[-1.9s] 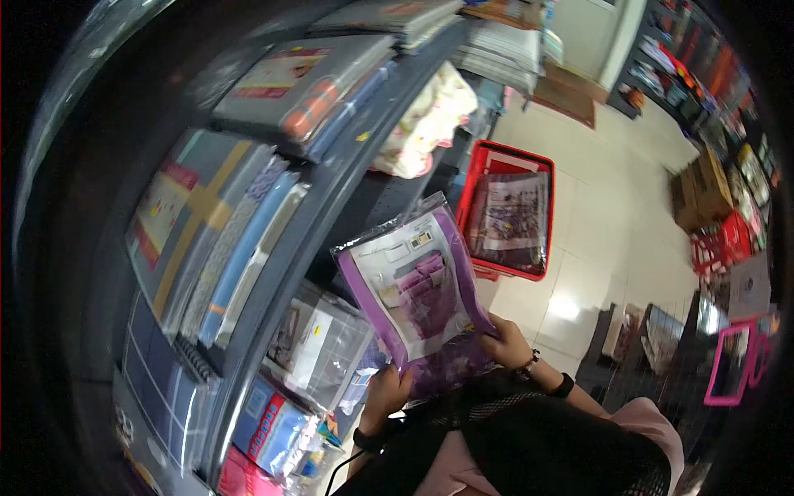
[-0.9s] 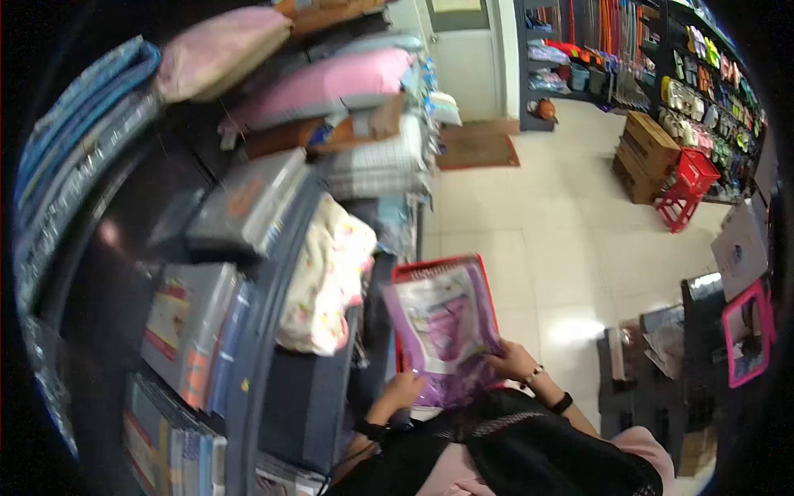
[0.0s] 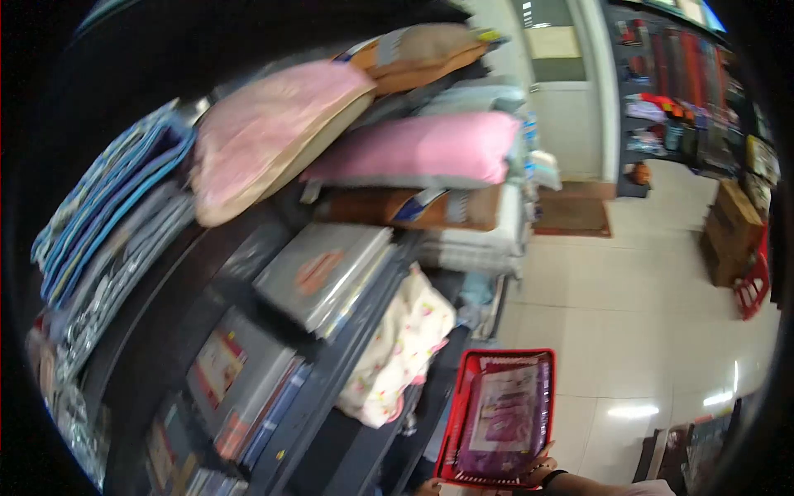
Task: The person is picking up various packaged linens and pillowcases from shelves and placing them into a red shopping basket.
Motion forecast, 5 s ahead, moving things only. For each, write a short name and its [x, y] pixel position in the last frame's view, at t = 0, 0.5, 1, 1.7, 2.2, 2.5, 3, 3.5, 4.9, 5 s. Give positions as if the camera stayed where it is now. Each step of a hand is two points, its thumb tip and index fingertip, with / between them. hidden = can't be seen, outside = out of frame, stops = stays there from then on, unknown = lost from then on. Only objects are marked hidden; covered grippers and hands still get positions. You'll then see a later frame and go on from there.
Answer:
purple packaged pillowcase: [502, 422] [514, 437] [514, 437] [514, 437] [514, 437] [514, 437] [514, 437] [514, 437] hidden hidden
gray packaged pillowcase: outside outside outside outside outside outside outside outside [503, 411] [502, 409]
left hand: [442, 487]/[443, 491] outside outside outside outside outside outside outside [479, 442]/[470, 443] [476, 440]/[465, 442]
right hand: [526, 470]/[532, 452] [537, 483]/[538, 474] outside outside outside outside outside outside [528, 441]/[531, 440] [524, 444]/[528, 443]

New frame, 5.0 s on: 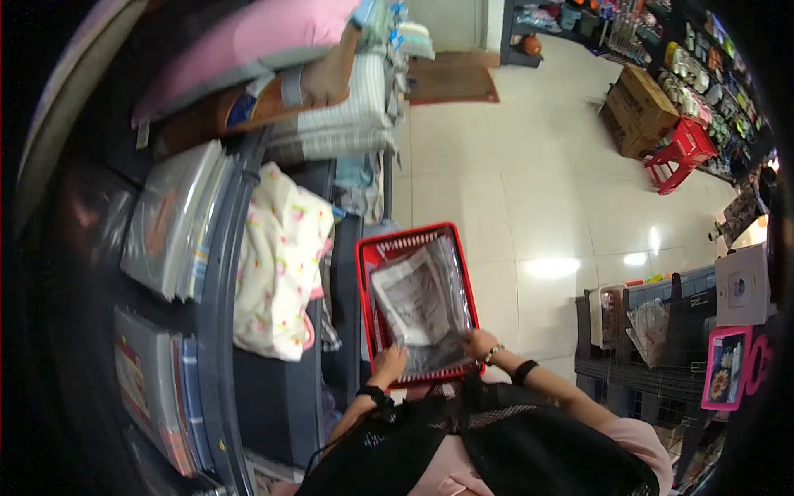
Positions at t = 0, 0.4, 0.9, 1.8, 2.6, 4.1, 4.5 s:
gray packaged pillowcase: [422, 306] [424, 308] [426, 314] [442, 330] stops
pale gray linen package with plaid bedding photo: [273, 477] [273, 477] [273, 477] [273, 477] [273, 477] outside outside
left hand: [407, 349]/[396, 353] [399, 366]/[389, 370] [406, 388]/[405, 391] [458, 490]/[459, 488] outside outside outside
right hand: [460, 342]/[464, 338] [467, 356]/[478, 355] [467, 362]/[480, 355] [464, 494]/[465, 491] outside/[345, 483] outside/[372, 489] outside

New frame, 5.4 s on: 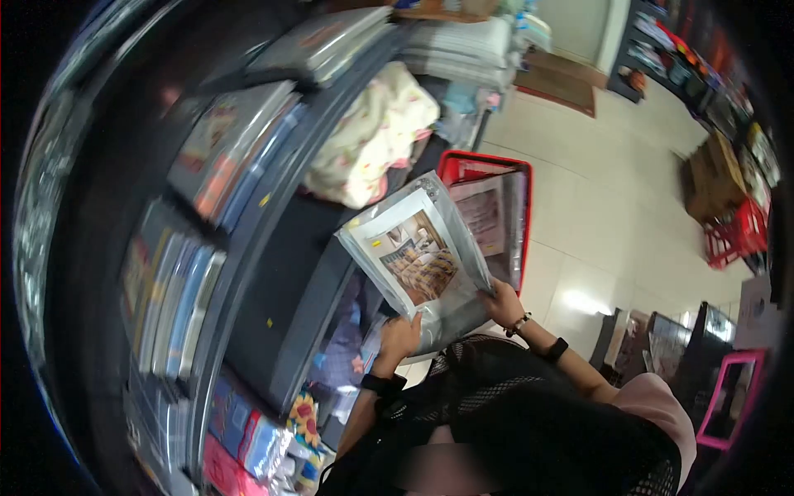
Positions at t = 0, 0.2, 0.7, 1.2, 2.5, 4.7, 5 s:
pale gray linen package with plaid bedding photo: [422, 264] [476, 239] [512, 233] [483, 217] [501, 232] stops
left hand: [420, 315]/[406, 330] [464, 281]/[448, 292] [493, 261]/[476, 268] [446, 234]/[439, 231] [432, 239]/[430, 239] [417, 354]/[415, 357] [416, 399]/[417, 402]
right hand: [482, 294]/[480, 283] [521, 276]/[523, 268] [547, 274]/[547, 270] [499, 267]/[504, 267] [519, 294]/[508, 292] [491, 339]/[489, 334] [523, 341]/[514, 339]

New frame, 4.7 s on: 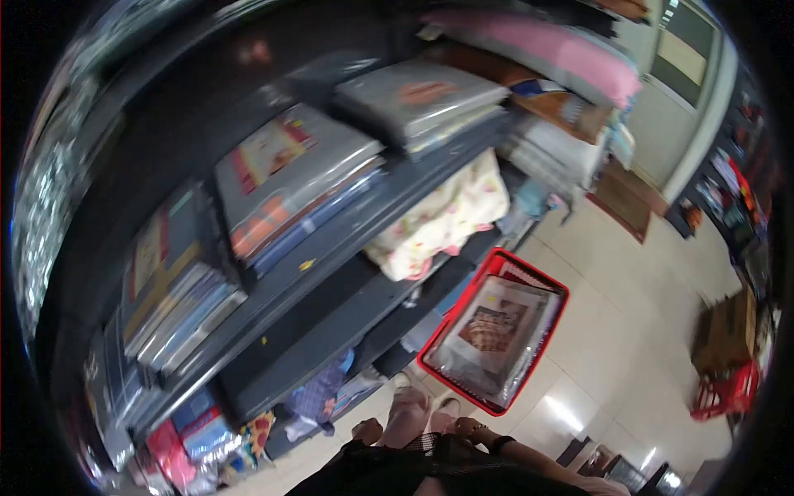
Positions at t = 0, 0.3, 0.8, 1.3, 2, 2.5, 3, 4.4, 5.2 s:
blue linen package with red stripe: [202, 424] [202, 424] [202, 424] [202, 424] [208, 439] [202, 448] [219, 444] [213, 459] [386, 453]
left hand: [380, 426]/[376, 426] [362, 459]/[362, 462] outside outside [215, 490]/[229, 489] [189, 485]/[206, 479] [203, 471]/[210, 475] outside/[210, 495] [333, 488]/[320, 481]
right hand: [453, 436]/[453, 429] [482, 441]/[474, 437] [408, 444]/[411, 447] [302, 486]/[304, 487] [219, 444]/[224, 440] [202, 441]/[200, 438] [217, 444]/[220, 432] outside/[221, 495] outside

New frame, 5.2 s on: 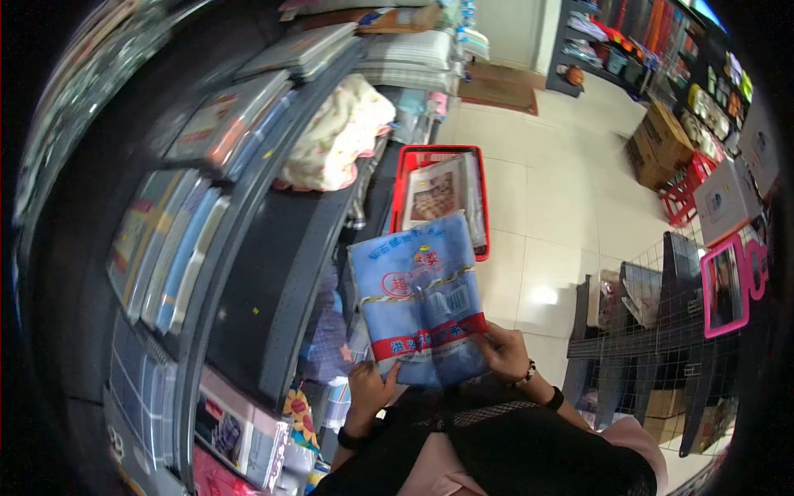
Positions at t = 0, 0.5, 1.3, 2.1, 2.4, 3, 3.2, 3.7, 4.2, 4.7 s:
blue linen package with red stripe: [419, 301] [474, 265] [438, 166] [442, 189] [440, 188] [447, 178] [447, 179] [447, 178] [447, 179] [458, 207]
left hand: [398, 366]/[382, 372] [449, 300]/[435, 299] [419, 176]/[408, 183] [421, 209]/[413, 219] [425, 208]/[422, 215] [433, 190]/[431, 198] [433, 190]/[431, 197] [434, 190]/[432, 196] [430, 192]/[429, 196] [393, 208]/[395, 212]
right hand: [479, 340]/[474, 324] [525, 286]/[524, 273] [469, 165]/[469, 161] [471, 207]/[476, 190] [470, 208]/[475, 198] [472, 197]/[480, 193] [473, 196]/[481, 193] [474, 197]/[482, 192] [473, 198]/[481, 194] [515, 243]/[517, 250]

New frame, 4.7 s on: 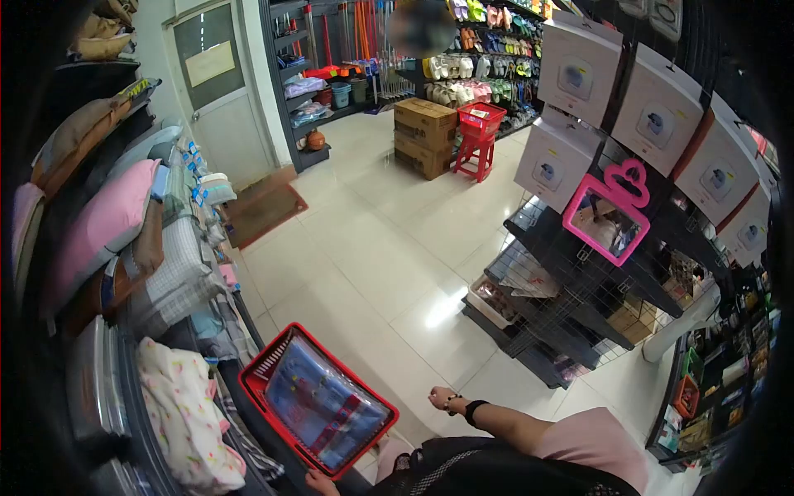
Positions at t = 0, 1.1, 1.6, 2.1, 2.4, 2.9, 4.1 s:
left hand: [311, 468]/[315, 467] outside outside outside outside unknown
right hand: [426, 395]/[431, 396] [492, 461]/[497, 459] outside outside outside unknown

